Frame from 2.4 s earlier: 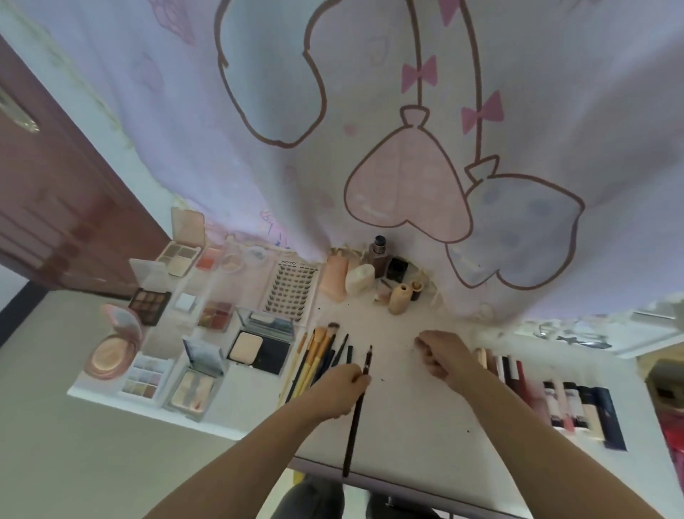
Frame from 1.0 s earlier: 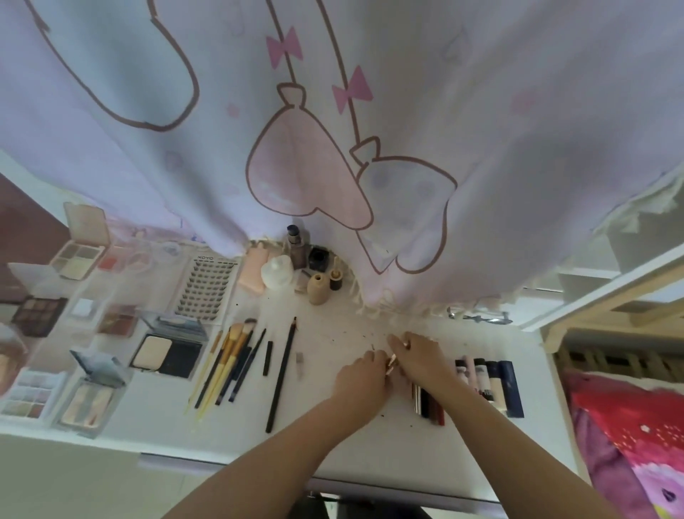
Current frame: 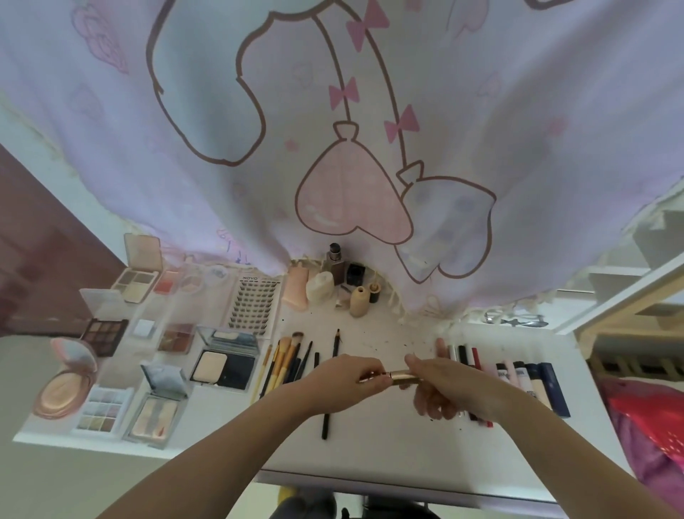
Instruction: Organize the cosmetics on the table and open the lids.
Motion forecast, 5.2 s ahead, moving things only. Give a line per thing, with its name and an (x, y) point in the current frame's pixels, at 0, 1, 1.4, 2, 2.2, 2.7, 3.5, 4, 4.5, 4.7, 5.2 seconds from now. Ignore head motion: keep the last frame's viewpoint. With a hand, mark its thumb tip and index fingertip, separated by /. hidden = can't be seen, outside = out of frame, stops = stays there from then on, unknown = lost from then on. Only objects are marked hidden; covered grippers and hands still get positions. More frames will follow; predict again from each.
gold mascara tube: (385, 378) (386, 374) (382, 369) (383, 367) (383, 374) (334, 363) (338, 348) (350, 375) stops
gold-handled mascara wand: hidden hidden hidden hidden hidden (448, 364) (344, 366) (361, 373) stops
peach-pink cosmetic tube: (440, 351) (440, 351) (440, 351) (440, 351) (440, 351) (440, 351) (440, 351) (444, 343) (437, 365) (420, 370) (369, 366)
left hand: (391, 377)/(384, 386) (389, 373)/(384, 386) (388, 367)/(383, 379) (386, 364)/(382, 377) (387, 369)/(382, 385) (341, 363)/(340, 380) (344, 350)/(329, 350) (439, 365)/(431, 349) (418, 378)/(413, 376) (402, 376)/(395, 375) (366, 365)/(361, 372)
right hand: (399, 360)/(399, 391) (400, 353)/(400, 385) (397, 358)/(397, 370) (401, 364)/(396, 363) (398, 360)/(397, 379) (455, 368)/(450, 370) (344, 379)/(354, 389) (463, 359)/(448, 357) (430, 351)/(433, 379) (413, 353)/(422, 383) (383, 348)/(384, 379)

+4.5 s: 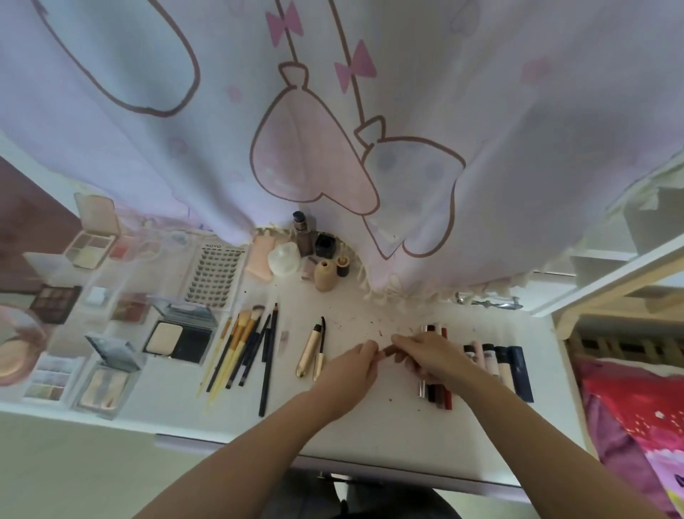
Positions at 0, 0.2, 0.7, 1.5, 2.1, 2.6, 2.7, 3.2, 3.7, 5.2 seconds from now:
peach-pink cosmetic tube: (384, 352) (357, 359) (291, 358) (289, 340) (286, 345) (285, 350) (279, 349) (329, 354) (289, 333) (276, 390)
peach-pink applicator wand: hidden hidden hidden hidden hidden hidden (344, 338) (369, 368) (312, 347) hidden
silver mascara tube: (421, 385) (421, 385) (421, 385) (421, 385) (421, 385) (421, 385) (421, 385) (421, 385) (421, 385) (325, 345)
left hand: (378, 358)/(374, 355) (358, 357)/(353, 354) (316, 346)/(313, 352) (318, 332)/(316, 337) (319, 336)/(317, 340) (315, 339)/(312, 343) (305, 338)/(304, 343) (344, 346)/(332, 353) (309, 337)/(298, 332) (325, 346)/(322, 335)
right hand: (392, 330)/(393, 359) (371, 333)/(377, 365) (334, 329)/(332, 361) (332, 316)/(333, 340) (330, 319)/(330, 346) (344, 331)/(342, 341) (360, 333)/(358, 338) (370, 377)/(373, 381) (314, 346)/(328, 355) (341, 331)/(341, 354)

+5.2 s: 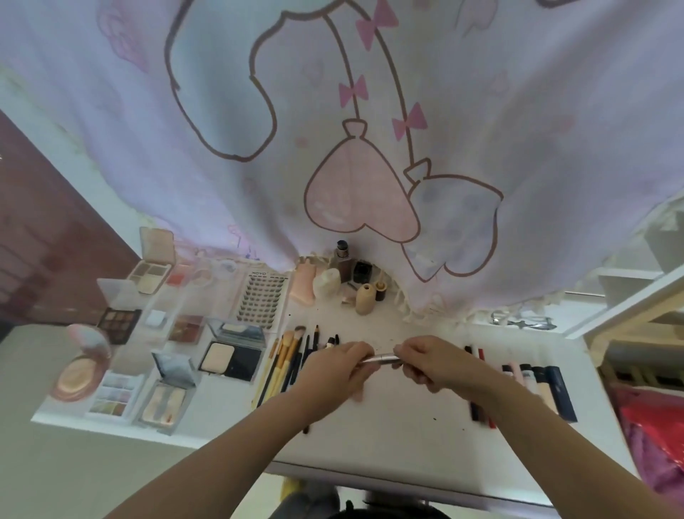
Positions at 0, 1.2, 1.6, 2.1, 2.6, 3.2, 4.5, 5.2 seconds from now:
silver mascara tube: (376, 360) (377, 352) (376, 343) (372, 346) (354, 348) (365, 351) (378, 372) (378, 372)
silver-handled mascara wand: hidden hidden hidden hidden (432, 351) (374, 358) (381, 348) (381, 348)
black eyeliner pen: (474, 410) (474, 410) (474, 410) (474, 410) (474, 410) (474, 410) (440, 368) (366, 348)
left hand: (378, 359)/(372, 351) (386, 352)/(380, 349) (384, 344)/(379, 342) (382, 346)/(376, 342) (354, 353)/(352, 351) (370, 354)/(353, 351) (418, 373)/(413, 371) (361, 354)/(360, 361)
right hand: (392, 345)/(393, 367) (399, 341)/(400, 357) (399, 322)/(400, 353) (396, 333)/(391, 351) (443, 358)/(437, 356) (374, 367)/(385, 378) (441, 348)/(464, 371) (427, 349)/(421, 360)

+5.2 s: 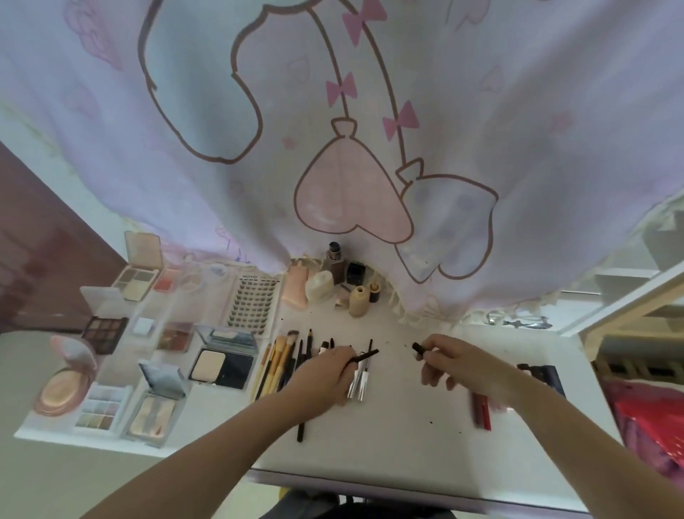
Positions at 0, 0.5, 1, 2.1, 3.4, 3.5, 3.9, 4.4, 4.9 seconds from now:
black eyeliner pen: (361, 357) (378, 359) (377, 385) stops
short black pen cap: (418, 349) (396, 392) (382, 385) stops
dark red lip gloss tube: (478, 410) (478, 410) (475, 400) (408, 366) (407, 352) stops
left hand: (357, 360)/(355, 366) (382, 358)/(365, 355) (442, 370)/(432, 367) (409, 366)/(396, 368) (405, 352)/(396, 352) stops
right hand: (423, 354)/(417, 365) (393, 367)/(402, 388) (470, 343)/(472, 356) (415, 346)/(421, 372) (423, 332)/(427, 361) (423, 341)/(426, 357) (421, 331)/(424, 359) (424, 339)/(427, 352) (424, 335)/(424, 361)

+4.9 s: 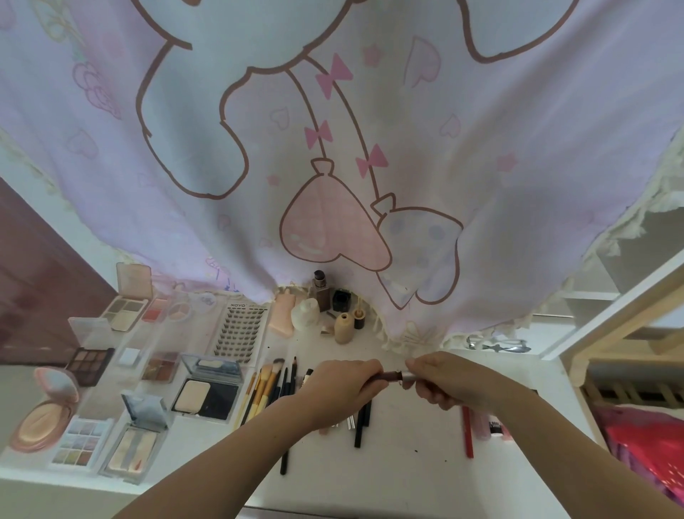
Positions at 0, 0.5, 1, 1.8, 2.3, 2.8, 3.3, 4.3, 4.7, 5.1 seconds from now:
dark red lip gloss tube: (386, 377) (366, 380) (377, 400) (375, 394) stops
white-handled lip gloss wand: hidden (446, 380) (399, 395) (386, 385) stops
red eyeliner pen: (468, 431) (468, 431) (468, 431) (468, 406) (454, 394) (410, 407) (398, 396) (388, 420) stops
short red pen cap: hidden hidden hidden hidden hidden hidden (435, 394) (393, 406) stops
frosted pink lip tint tube: (481, 426) (481, 426) (481, 426) (481, 426) (481, 426) hidden hidden (479, 408) (475, 407) (439, 394)
left hand: (386, 378)/(377, 377) (361, 385)/(361, 392) (381, 388)/(365, 382) (467, 402)/(453, 396) (444, 401)/(433, 404) (394, 403)/(386, 404) (400, 390)/(395, 401) (480, 409)/(465, 406) (479, 402)/(458, 402) (444, 395)/(435, 397)
right hand: (402, 360)/(403, 386) (458, 388)/(451, 390) (396, 408)/(403, 423) (462, 361)/(472, 374) (454, 381)/(459, 397) (433, 402)/(445, 428) (430, 394)/(428, 403) (485, 382)/(485, 393) (466, 372)/(480, 386) (437, 368)/(445, 404)

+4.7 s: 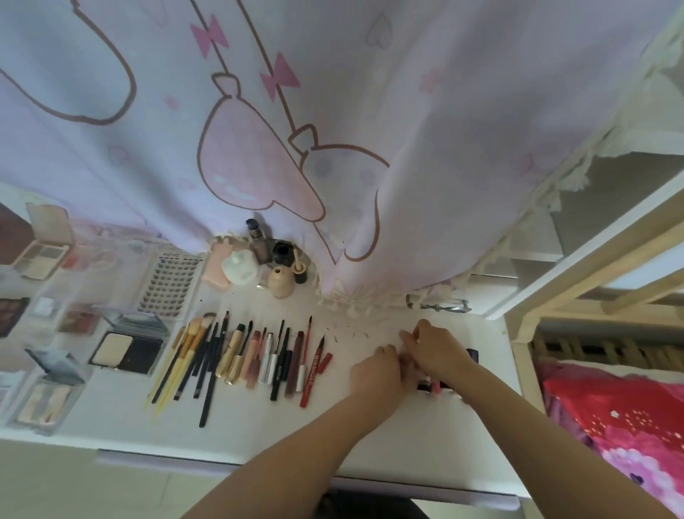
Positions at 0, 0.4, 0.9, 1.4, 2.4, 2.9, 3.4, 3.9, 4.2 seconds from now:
frosted pink lip tint tube: (408, 364) (362, 357) (326, 385) (307, 399) (332, 391) (336, 394) (338, 385) (301, 402) (337, 364)
pink lip tint applicator cap: hidden hidden hidden hidden hidden hidden hidden (384, 390) (385, 362)
left hand: (410, 360)/(391, 359) (365, 356)/(360, 356) (331, 378)/(330, 387) (314, 387)/(312, 400) (335, 383)/(334, 392) (339, 383)/(336, 396) (339, 377)/(337, 384) (321, 378)/(316, 411) (345, 373)/(350, 366)
right hand: (401, 330)/(415, 344) (360, 328)/(365, 364) (330, 352)/(323, 384) (316, 379)/(317, 395) (335, 374)/(338, 386) (343, 376)/(343, 394) (347, 357)/(340, 386) (383, 393)/(381, 389) (379, 369)/(377, 363)

